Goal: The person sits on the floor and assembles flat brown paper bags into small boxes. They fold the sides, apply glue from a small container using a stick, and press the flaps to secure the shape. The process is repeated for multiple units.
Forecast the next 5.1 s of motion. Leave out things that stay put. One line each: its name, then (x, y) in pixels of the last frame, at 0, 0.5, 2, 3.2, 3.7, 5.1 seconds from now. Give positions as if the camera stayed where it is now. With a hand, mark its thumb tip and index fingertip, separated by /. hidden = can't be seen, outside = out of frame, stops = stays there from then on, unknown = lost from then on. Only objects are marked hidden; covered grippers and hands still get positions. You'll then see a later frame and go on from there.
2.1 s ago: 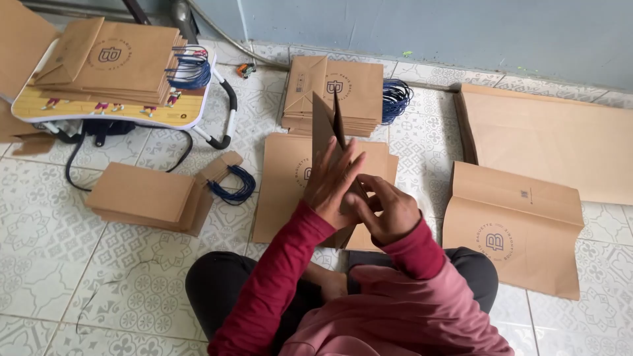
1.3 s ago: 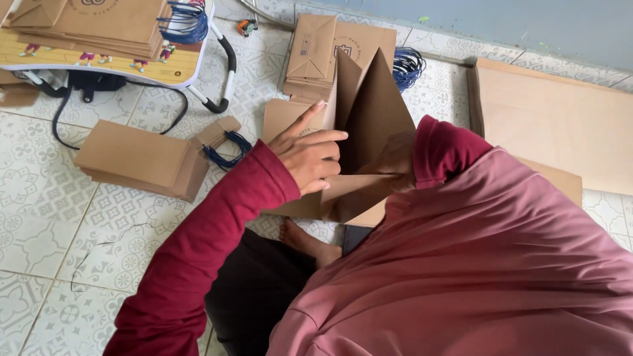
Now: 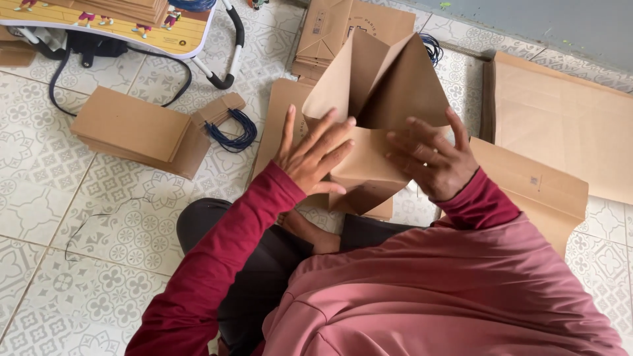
brown paper bag with logo: (374, 121) (378, 120) (379, 115) (364, 109) (375, 117) (396, 166)
left hand: (348, 191)/(352, 143) (347, 176)/(353, 154) (355, 163)/(346, 164) (364, 179)/(358, 183) (362, 181)/(361, 178) (347, 146)/(356, 143)
right hand: (397, 164)/(390, 154) (388, 185)/(381, 160) (360, 177)/(362, 171) (374, 169)/(375, 163) (395, 172)/(393, 165) (416, 116)/(426, 118)

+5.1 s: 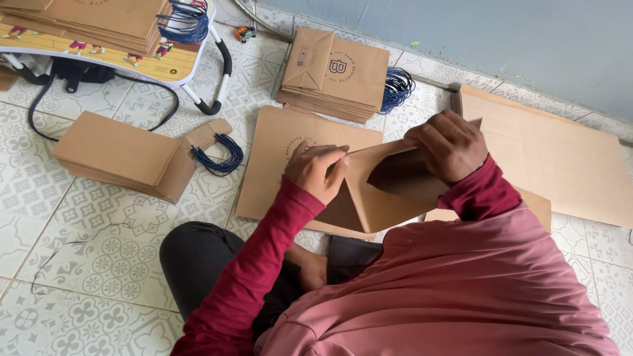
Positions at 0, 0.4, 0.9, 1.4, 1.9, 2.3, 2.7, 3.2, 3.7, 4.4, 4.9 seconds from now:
brown paper bag with logo: (388, 180) (379, 172) (381, 157) (392, 165) (365, 156) (362, 144) (354, 142) (359, 143) (362, 139) (353, 136) (355, 137)
left hand: (341, 161)/(349, 158) (329, 114)/(324, 84) (368, 195)/(358, 177) (348, 203)/(346, 188) (327, 166)/(340, 136) (339, 192)/(339, 160) (331, 185)/(332, 171) (329, 180)/(323, 178) (335, 179)/(325, 181) (342, 182)/(342, 190) (340, 186)/(352, 197)
right hand: (407, 134)/(415, 136) (424, 144)/(421, 143) (418, 123)/(434, 96) (401, 217)/(359, 190) (391, 184)/(379, 151) (367, 196)/(359, 161) (357, 195)/(348, 172) (363, 194)/(357, 180) (339, 187)/(340, 181) (368, 183)/(370, 173) (372, 183)/(373, 173)

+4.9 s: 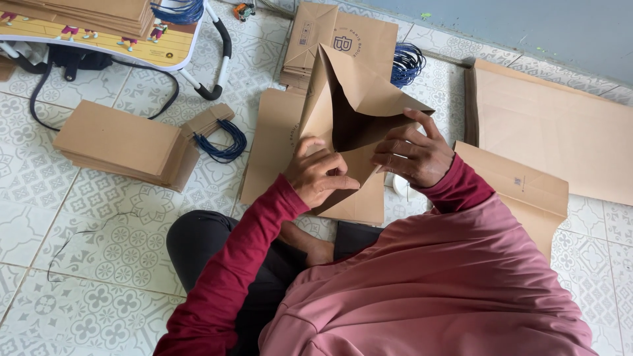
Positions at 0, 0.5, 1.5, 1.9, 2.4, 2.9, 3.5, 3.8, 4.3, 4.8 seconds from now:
brown paper bag with logo: (356, 121) (346, 118) (375, 183) (382, 183) (365, 157) (330, 173) (332, 153) (345, 135) (336, 154) (329, 169)
left hand: (341, 172)/(353, 183) (353, 177)/(353, 177) (341, 157)/(347, 156) (352, 154)/(356, 154) (323, 169)/(331, 162) (284, 207)/(299, 196) (301, 212)/(280, 190) (353, 250)/(349, 233) (293, 214)/(275, 175) (286, 204)/(296, 173)
right hand: (374, 168)/(375, 158) (381, 167)/(383, 160) (381, 136)/(380, 127) (402, 129)/(404, 129) (415, 194)/(438, 140) (365, 217)/(381, 187) (384, 195)/(391, 180) (343, 162)/(329, 147) (395, 194)/(383, 169) (358, 209)/(362, 199)

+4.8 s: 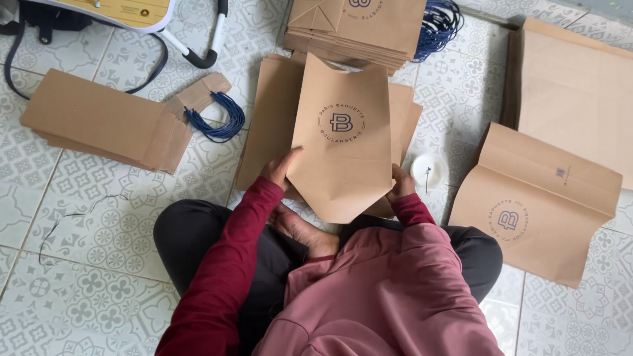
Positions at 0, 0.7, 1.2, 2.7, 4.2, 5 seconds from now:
left hand: (292, 176)/(304, 144) (296, 173)/(308, 149) (296, 168)/(312, 159) (307, 175)/(302, 158) (319, 168)/(305, 146) (325, 169)/(322, 147)
right hand: (374, 183)/(379, 172) (373, 176)/(374, 156) (369, 179)/(370, 163) (360, 173)/(370, 145) (352, 170)/(358, 147) (327, 168)/(332, 146)

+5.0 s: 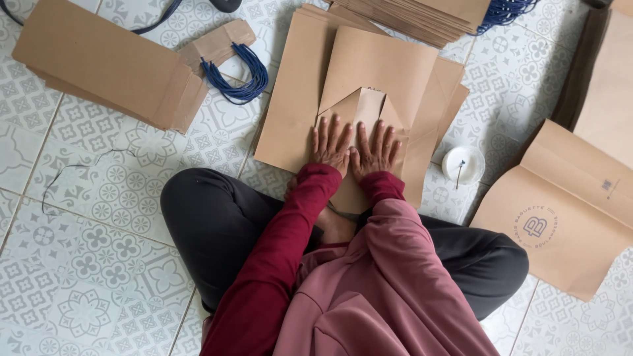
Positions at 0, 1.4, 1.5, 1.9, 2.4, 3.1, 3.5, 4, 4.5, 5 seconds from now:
brown paper bag with logo: (370, 114) (367, 120) (365, 117) (364, 126) (333, 101) (333, 101) (333, 101) (333, 101) (344, 86) (376, 92)
rectangular brown cardboard insert: (94, 59) (94, 59) (94, 59) (94, 59) (118, 65) (133, 61) (133, 54) (382, 107) (377, 137) (351, 135)
left hand: (349, 151)/(349, 124) (347, 169)/(339, 141) (348, 178)/(338, 149) (338, 169)/(333, 156) (95, 37)/(75, 16) (82, 24)/(76, 12) (55, 19)/(54, 15) (298, 123)/(284, 98) (310, 133)/(299, 95) (308, 119)/(308, 82)
right hand: (351, 150)/(361, 125) (367, 176)/(382, 153) (369, 173)/(383, 150) (380, 170)/(388, 150) (203, 97)/(214, 68) (156, 76)/(140, 43) (179, 52)/(185, 36) (413, 128)/(429, 121) (415, 149)/(430, 136) (386, 143)/(398, 131)

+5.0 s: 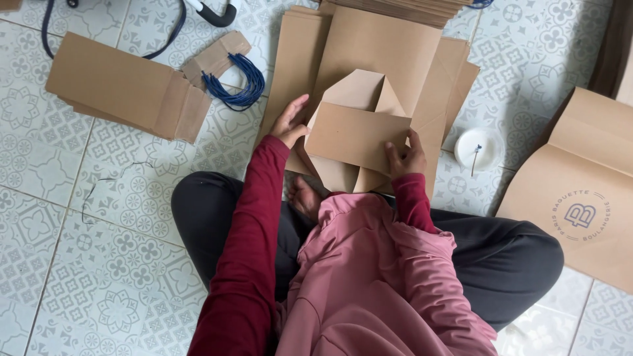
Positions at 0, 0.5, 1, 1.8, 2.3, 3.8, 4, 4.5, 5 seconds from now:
brown paper bag with logo: (368, 94) (367, 95) (365, 93) (364, 92) (366, 93) (351, 86) (354, 87) (354, 91) (351, 86)
rectangular brown cardboard insert: (358, 138) (358, 140) (357, 139) (357, 140) (359, 140) (352, 130) (354, 131) (353, 132) (346, 125)
left hand: (310, 128)/(307, 92) (317, 131)/(316, 98) (320, 129)/(318, 98) (322, 131)/(321, 103) (331, 137)/(331, 113) (365, 142)/(363, 116) (369, 151)/(386, 125) (366, 149)/(392, 129) (371, 163)/(369, 140)
right hand: (390, 144)/(404, 130) (386, 145)/(400, 130) (384, 146)/(396, 130) (383, 148)/(396, 130) (385, 147)/(398, 130) (391, 153)/(395, 154) (390, 155)/(393, 155) (391, 157)/(390, 155) (367, 168)/(360, 158)

